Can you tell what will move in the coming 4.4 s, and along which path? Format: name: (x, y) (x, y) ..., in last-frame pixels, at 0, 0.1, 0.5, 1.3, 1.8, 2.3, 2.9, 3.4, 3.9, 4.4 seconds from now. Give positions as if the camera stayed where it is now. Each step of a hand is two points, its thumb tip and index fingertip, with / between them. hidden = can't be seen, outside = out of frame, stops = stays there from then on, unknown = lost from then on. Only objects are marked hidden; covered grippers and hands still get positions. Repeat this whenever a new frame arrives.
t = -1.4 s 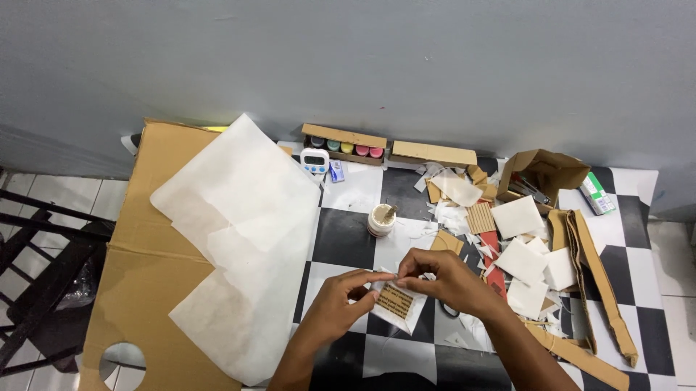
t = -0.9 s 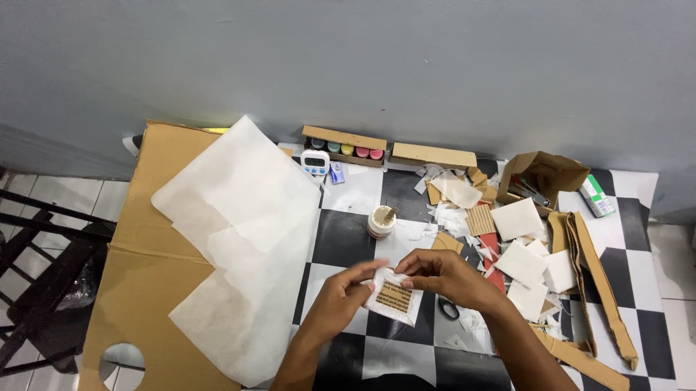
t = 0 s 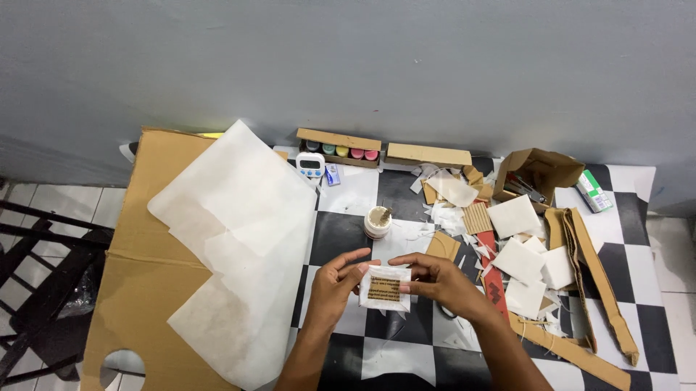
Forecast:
white paper-wrapped cardboard square: (385, 289) (385, 289) (387, 294) (498, 254) (465, 248) (480, 235) (498, 245) (457, 249) (447, 254) (444, 253)
large white paper sheet: (237, 250) (237, 250) (237, 250) (237, 250) (237, 250) (237, 250) (237, 250) (237, 250) (251, 241) (301, 255)
small brown cardboard square: (443, 248) (443, 248) (443, 248) (443, 248) (443, 248) (443, 248) (442, 248) (435, 260) stops
left hand: (366, 264)/(371, 251) (368, 265)/(373, 252) (370, 269)/(376, 259) (366, 271)/(367, 290) (365, 270)/(375, 274) (407, 271)/(405, 264) (443, 262)/(436, 247) (343, 278)/(325, 254) (280, 278)/(277, 252) (328, 303)/(325, 262)
right hand: (400, 288)/(388, 266) (399, 286)/(392, 271) (398, 300)/(394, 287) (506, 270)/(515, 262) (474, 255)/(483, 245) (494, 258)/(490, 253) (495, 265)/(507, 264) (455, 272)/(468, 260) (447, 285)/(449, 263) (388, 308)/(395, 274)

